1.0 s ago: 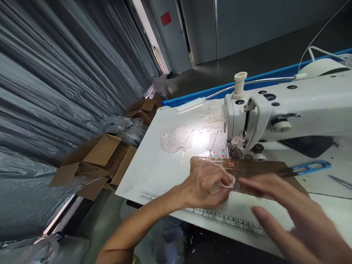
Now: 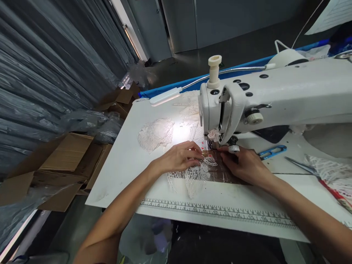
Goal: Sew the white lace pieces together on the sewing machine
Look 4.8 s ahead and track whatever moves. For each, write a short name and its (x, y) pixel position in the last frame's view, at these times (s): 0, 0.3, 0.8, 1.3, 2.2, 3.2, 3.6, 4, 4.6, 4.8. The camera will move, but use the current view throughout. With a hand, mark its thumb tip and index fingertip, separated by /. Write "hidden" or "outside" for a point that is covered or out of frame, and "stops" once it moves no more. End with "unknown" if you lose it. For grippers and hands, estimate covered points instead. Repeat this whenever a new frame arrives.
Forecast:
white lace piece: (191, 173) (192, 172) (198, 176) (188, 164) (198, 155) (197, 157) (197, 156) stops
left hand: (199, 164)/(203, 161) (201, 163)/(203, 162) (200, 169)/(203, 158) (200, 150)/(200, 146) (205, 171)/(206, 170) (200, 168)/(205, 168) (198, 166)/(202, 168) (201, 167)/(205, 168) stops
right hand: (223, 155)/(218, 150) (222, 156)/(216, 152) (206, 173)/(204, 176) (197, 166)/(200, 165) (217, 158)/(208, 149) (220, 163)/(210, 154) (216, 162)/(205, 153) (225, 164)/(211, 157) (222, 175)/(208, 173) (222, 174)/(208, 172)

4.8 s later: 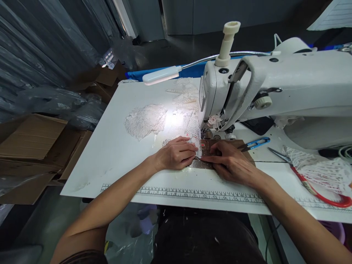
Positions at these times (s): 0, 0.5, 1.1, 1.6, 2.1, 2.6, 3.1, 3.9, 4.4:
white lace piece: (191, 143) (192, 143) (192, 143) (192, 142) (193, 137) (193, 134) (194, 132) (194, 130) (193, 129)
left hand: (195, 157)/(197, 158) (198, 160)/(196, 151) (197, 159)/(195, 147) (197, 158)/(197, 145) (197, 150)/(198, 142) (199, 148)/(201, 139) (199, 148)/(201, 139) (198, 147)/(200, 145) (198, 145)/(201, 141)
right hand: (213, 162)/(199, 160) (211, 162)/(198, 156) (211, 161)/(199, 156) (211, 160)/(199, 155) (211, 159)/(199, 152) (211, 156)/(200, 149) (211, 157)/(200, 149) (211, 157)/(200, 147) (210, 154)/(200, 146)

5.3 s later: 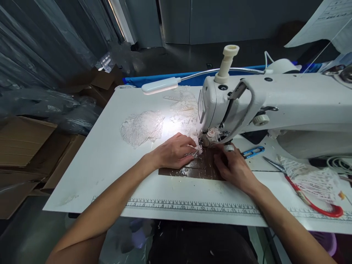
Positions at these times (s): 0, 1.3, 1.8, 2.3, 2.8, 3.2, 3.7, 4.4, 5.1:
white lace piece: (191, 136) (191, 135) (189, 133) (188, 128) (188, 127) (188, 128) (191, 133) (188, 127) (190, 132)
blue thread snips: (251, 153) (249, 153) (242, 153) (207, 143) (200, 144) (202, 144) (215, 145) (238, 148) (238, 148)
left hand: (195, 155)/(196, 153) (198, 154)/(199, 153) (200, 151)/(200, 149) (198, 147)/(195, 138) (195, 146)/(194, 136) (199, 152)/(197, 139) (197, 155)/(198, 155) (198, 141)/(197, 142) (196, 149)/(194, 150)
right hand: (217, 156)/(213, 149) (250, 153)/(241, 143) (243, 160)/(235, 154) (209, 148)/(212, 150) (202, 146)/(207, 148) (202, 149)/(206, 150) (222, 149)/(219, 150) (210, 159)/(198, 153) (219, 153)/(208, 150)

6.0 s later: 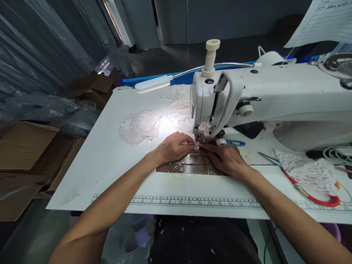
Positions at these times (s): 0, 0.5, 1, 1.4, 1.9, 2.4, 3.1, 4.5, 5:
white lace piece: (186, 129) (185, 128) (184, 127) (184, 128) (184, 128) (184, 128) (182, 129) (182, 125) (180, 116)
left hand: (193, 148)/(195, 148) (193, 149)/(196, 148) (192, 144)/(194, 145) (194, 149)/(195, 149) (195, 149)/(196, 150) (194, 148)/(194, 150) (191, 152)/(193, 151) (192, 151)/(193, 144) (190, 129)/(193, 133)
right hand: (209, 151)/(198, 145) (210, 153)/(199, 147) (206, 156)/(196, 149) (207, 157)/(196, 151) (207, 154)/(196, 147) (208, 154)/(197, 148) (204, 155)/(196, 147) (217, 148)/(214, 141) (217, 155)/(214, 145)

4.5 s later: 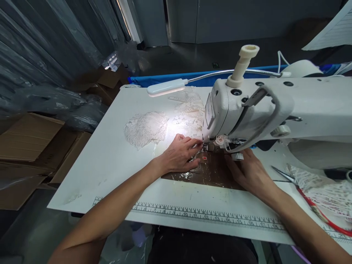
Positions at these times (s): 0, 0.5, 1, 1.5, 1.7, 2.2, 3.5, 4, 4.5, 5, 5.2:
white lace piece: (193, 132) (191, 121) (193, 126) stops
white lace piece: hidden hidden hidden (151, 134) (161, 148) (173, 167) (193, 180) (199, 179) (194, 191) (189, 170) (194, 166)
left hand: (201, 159)/(201, 151) (200, 135)/(201, 139) (170, 140)/(172, 133) (144, 139)/(144, 144) (160, 151)/(156, 156) (174, 155)/(170, 156) (169, 161)/(167, 161) (195, 165)/(192, 167) (194, 170)/(197, 164) (190, 159)/(196, 158) (198, 182)/(204, 162)
right hand: (228, 158)/(225, 150) (228, 166)/(224, 154) (225, 170)/(219, 157) (226, 170)/(222, 159) (226, 169)/(223, 159) (226, 171)/(222, 158) (223, 173)/(215, 165) (220, 175)/(210, 168) (205, 187)/(198, 188) (206, 159)/(208, 166) (206, 164)/(209, 164)

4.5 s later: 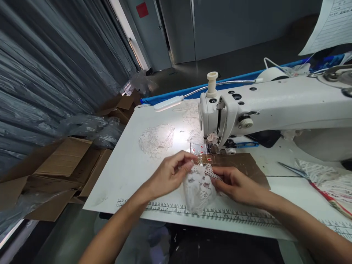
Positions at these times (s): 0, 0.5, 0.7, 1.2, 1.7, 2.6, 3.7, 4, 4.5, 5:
white lace piece: (199, 187) (196, 171) (200, 167) (196, 164) (201, 166) (201, 164) (199, 164) (201, 162) (202, 157) (201, 157)
left hand: (194, 165)/(198, 161) (194, 159)/(200, 159) (204, 181)/(208, 162) (206, 170)/(210, 164) (205, 168)/(204, 170) (207, 171)/(208, 170) (204, 167)/(206, 160) (207, 165)/(208, 158) (205, 162)/(209, 155) (205, 162)/(209, 155)
right hand: (207, 181)/(203, 184) (209, 159)/(213, 166) (210, 164)/(214, 164) (212, 171)/(209, 171) (216, 162)/(209, 157) (218, 166)/(206, 157) (218, 174)/(207, 167) (219, 172)/(208, 166) stops

